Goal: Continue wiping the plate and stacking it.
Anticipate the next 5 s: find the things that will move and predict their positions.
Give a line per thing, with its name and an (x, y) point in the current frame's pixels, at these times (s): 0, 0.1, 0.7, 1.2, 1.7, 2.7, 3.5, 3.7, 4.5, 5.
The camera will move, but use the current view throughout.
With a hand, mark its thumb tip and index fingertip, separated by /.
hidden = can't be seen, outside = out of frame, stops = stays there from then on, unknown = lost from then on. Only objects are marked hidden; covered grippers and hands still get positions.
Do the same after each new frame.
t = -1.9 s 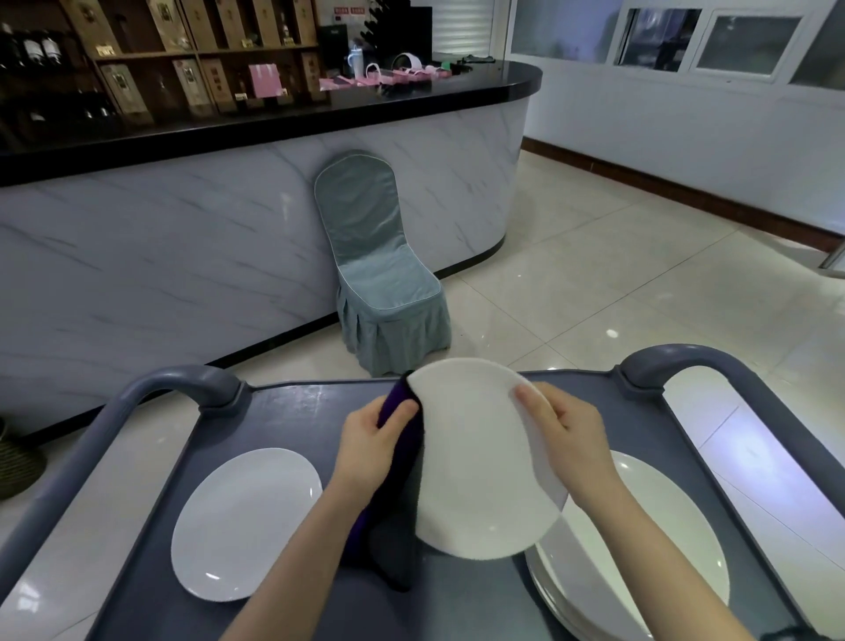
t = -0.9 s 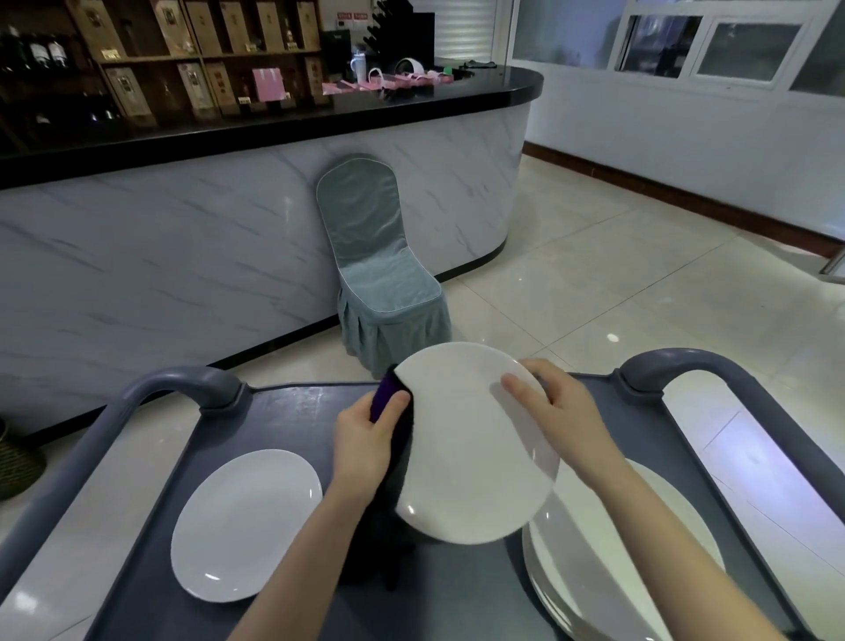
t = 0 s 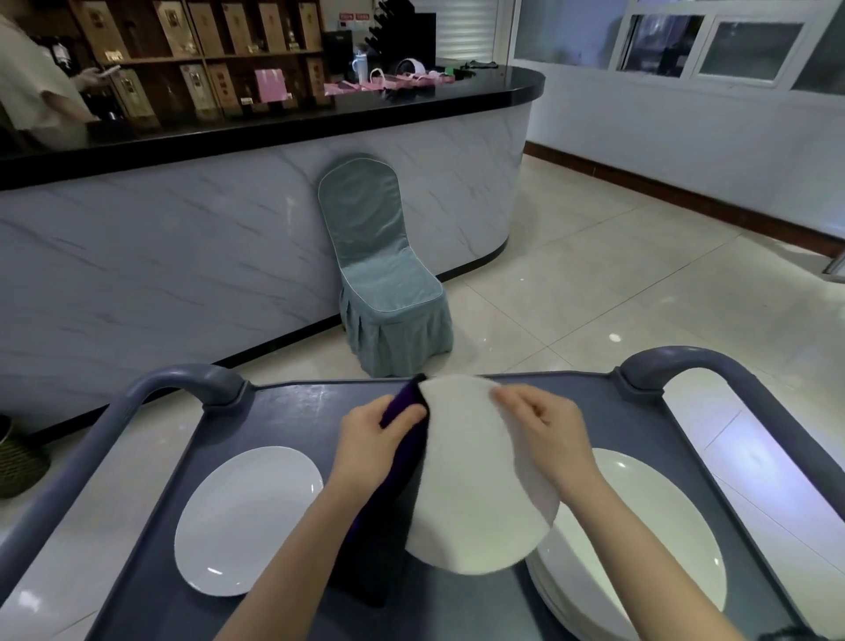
white round plate: (475, 474) (464, 427) (468, 473) (471, 497) (448, 413) (443, 410) (447, 409) (444, 419) (427, 414) (443, 419)
purple and gray cloth: (385, 500) (391, 499) (393, 459) (395, 481) (402, 507) (402, 503) (406, 499) (385, 493) (387, 504) (370, 495)
left hand: (415, 404)/(408, 425) (394, 412)/(401, 442) (438, 396)/(424, 414) (439, 421)/(421, 434) (383, 424)/(399, 432) (374, 415)/(388, 420) (377, 413)/(388, 416) (370, 403)/(383, 420) (363, 417)/(373, 423) (369, 393)/(388, 404)
right hand: (496, 388)/(499, 415) (534, 372)/(532, 408) (463, 386)/(481, 416) (466, 407)/(492, 439) (518, 388)/(500, 415) (508, 375)/(492, 380) (511, 378)/(489, 387) (501, 369)/(497, 376) (477, 403)/(481, 381) (471, 478)/(430, 450)

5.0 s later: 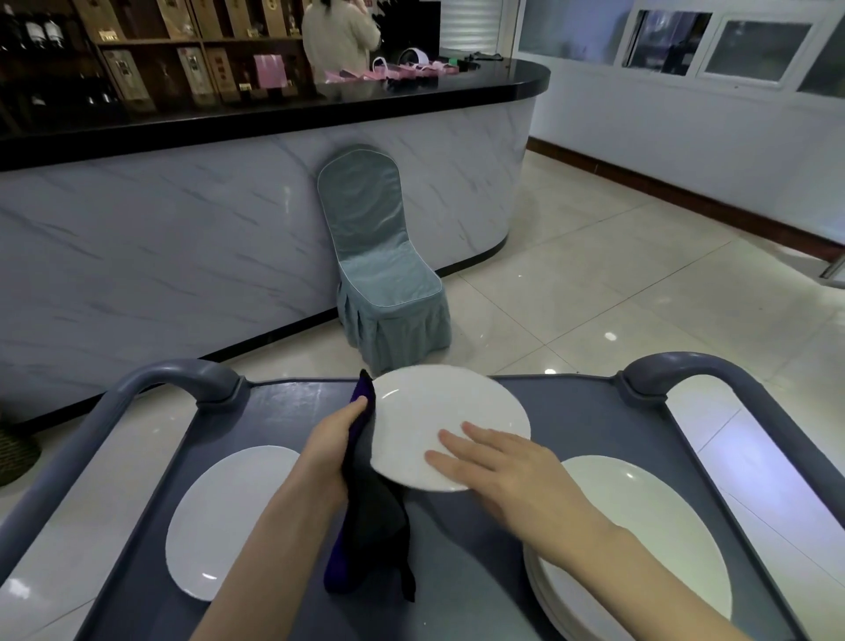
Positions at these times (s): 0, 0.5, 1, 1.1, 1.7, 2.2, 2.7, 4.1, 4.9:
white round plate: (446, 426) (461, 413) (469, 432) (476, 459) (483, 467) (480, 469) (491, 397) (501, 427) (494, 433)
purple and gray cloth: (370, 502) (398, 459) (395, 461) (396, 452) (419, 515) (387, 459) (386, 490) stops
left hand: (370, 397)/(390, 407) (488, 432)/(477, 368) (495, 433)/(497, 374) (479, 407)/(482, 355) (460, 399)/(465, 355) (449, 412)/(455, 361) (463, 474)/(452, 419) (481, 460)/(485, 403) (463, 451)/(452, 402)
right hand: (474, 486)/(434, 458) (501, 376)/(466, 398) (510, 379)/(472, 403) (503, 389)/(472, 425) (512, 404)/(506, 458) (521, 393)/(494, 427) (565, 355)/(539, 369) (546, 388)/(518, 423) (523, 392)/(537, 448)

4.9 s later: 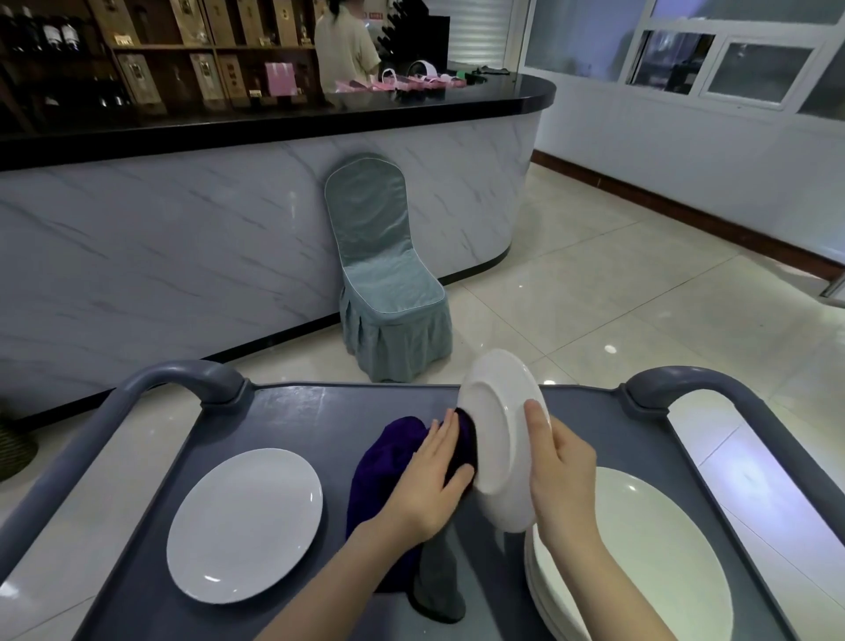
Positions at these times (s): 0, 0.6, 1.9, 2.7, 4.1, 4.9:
white round plate: (502, 440) (381, 441) (243, 516) stops
white round plate: (636, 556) (636, 556) (636, 556) (636, 556) (550, 506) (522, 530)
purple and gray cloth: (393, 496) (395, 514) (395, 514) (395, 514) (395, 514) (408, 509)
left hand: (467, 458)/(456, 409) (337, 442)/(326, 411) (172, 561)/(185, 514) (429, 477)/(429, 460) (473, 468)/(479, 450) (441, 417)/(442, 425)
right hand: (529, 400)/(542, 456) (365, 499)/(359, 458) (316, 510)/(302, 495) (487, 482)/(487, 461) (633, 487)/(618, 472) (588, 473)/(568, 475)

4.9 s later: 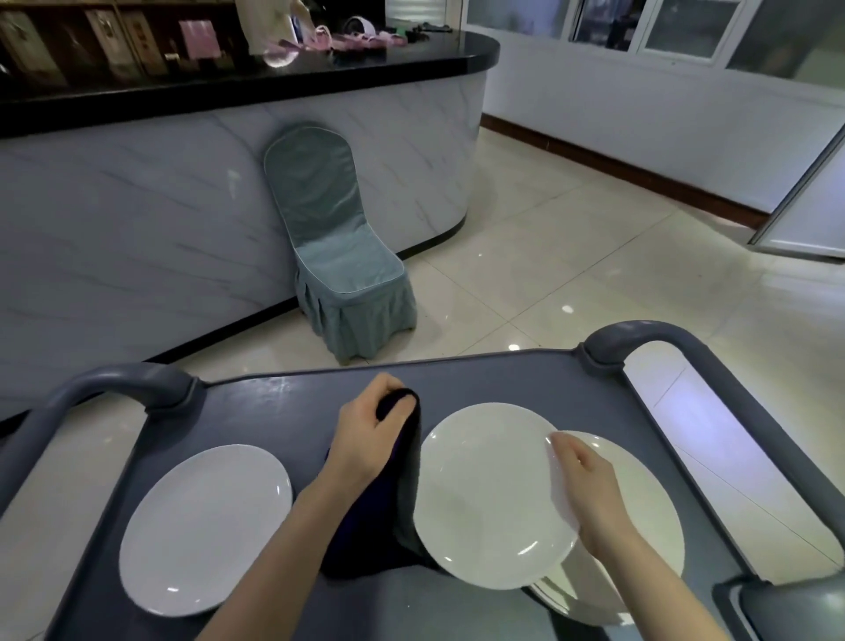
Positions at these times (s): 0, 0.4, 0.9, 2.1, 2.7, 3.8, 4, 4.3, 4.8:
white round plate: (496, 494) (441, 481) (436, 480) (429, 439) (434, 430) (436, 473) (429, 457) (449, 484) (467, 455)
purple and gray cloth: (379, 496) (395, 462) (394, 442) (345, 447) (326, 478) (340, 478) (342, 501) (369, 496) (373, 493)
left hand: (406, 398)/(407, 406) (434, 443)/(407, 395) (408, 453)/(401, 415) (409, 447)/(405, 392) (412, 430)/(404, 379) (446, 447)/(442, 388) (408, 402)/(392, 348) (423, 397)/(412, 388) (400, 389)/(394, 403)
right hand: (555, 435)/(536, 440) (498, 420)/(480, 423) (486, 415)/(469, 418) (495, 377)/(485, 416) (501, 372)/(496, 410) (465, 398)/(439, 431) (476, 382)/(484, 434) (444, 398)/(430, 403) (473, 376)/(464, 391)

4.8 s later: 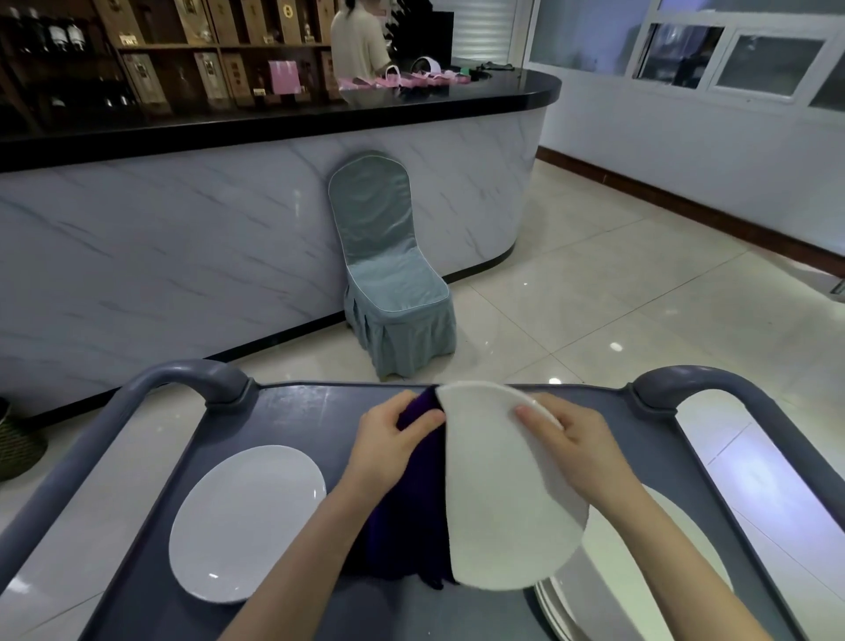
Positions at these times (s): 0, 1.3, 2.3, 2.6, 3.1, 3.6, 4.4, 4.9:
white round plate: (502, 485) (490, 505) (497, 518) (472, 460) (480, 527) (483, 529) (476, 506) (471, 496)
purple and gray cloth: (407, 509) (409, 493) (401, 529) (392, 532) (394, 513) (394, 528) (395, 489) (388, 488)
left hand: (442, 410)/(434, 422) (454, 420)/(450, 425) (435, 430)/(426, 445) (393, 403)/(402, 418) (451, 433)/(447, 443) (445, 432)/(438, 445) (435, 419)/(433, 432) (426, 410)/(427, 421)
right hand: (515, 405)/(505, 418) (487, 410)/(493, 430) (494, 417)/(523, 453) (530, 389)/(528, 427) (464, 426)/(494, 451) (468, 426)/(486, 457) (467, 411)/(501, 440) (479, 405)/(484, 424)

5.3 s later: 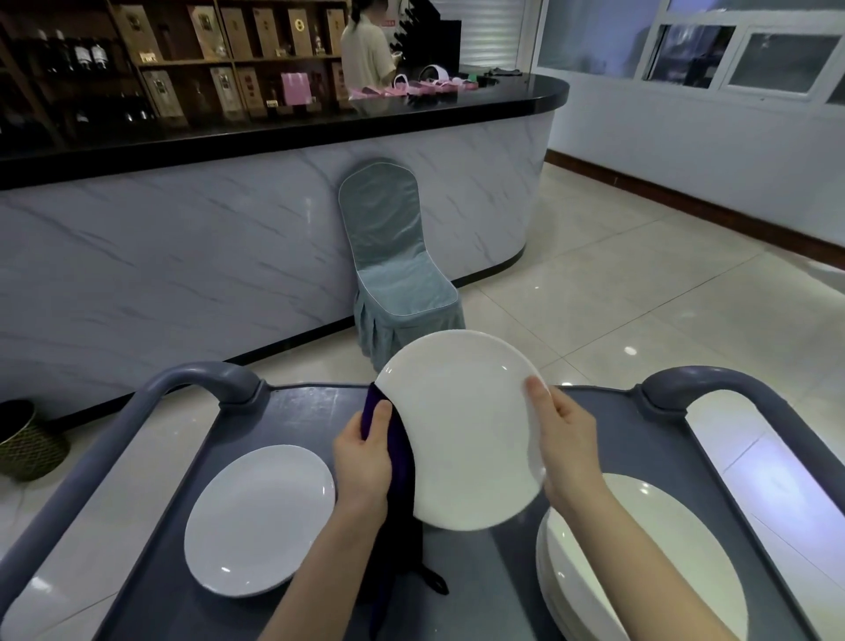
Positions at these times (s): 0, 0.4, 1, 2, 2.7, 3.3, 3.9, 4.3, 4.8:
white round plate: (465, 430) (471, 504) (469, 489) (455, 427) (482, 445) (489, 460) (497, 407) (504, 412) (499, 425)
purple and gray cloth: (397, 509) (406, 463) (387, 477) (371, 502) (395, 450) (398, 456) (414, 476) (382, 488) (385, 477)
left hand: (382, 404)/(399, 418) (447, 413)/(445, 419) (422, 408)/(420, 423) (376, 388)/(388, 403) (468, 386)/(475, 348) (478, 400)/(484, 359) (517, 481)/(529, 421) (450, 485)/(449, 428) (442, 458)/(435, 407)
right hand: (528, 377)/(525, 416) (457, 403)/(500, 427) (480, 397)/(485, 415) (490, 473)/(455, 456) (508, 387)/(480, 427) (519, 392)/(498, 439) (554, 374)/(522, 396) (582, 366)/(549, 382) (577, 368)/(545, 390)

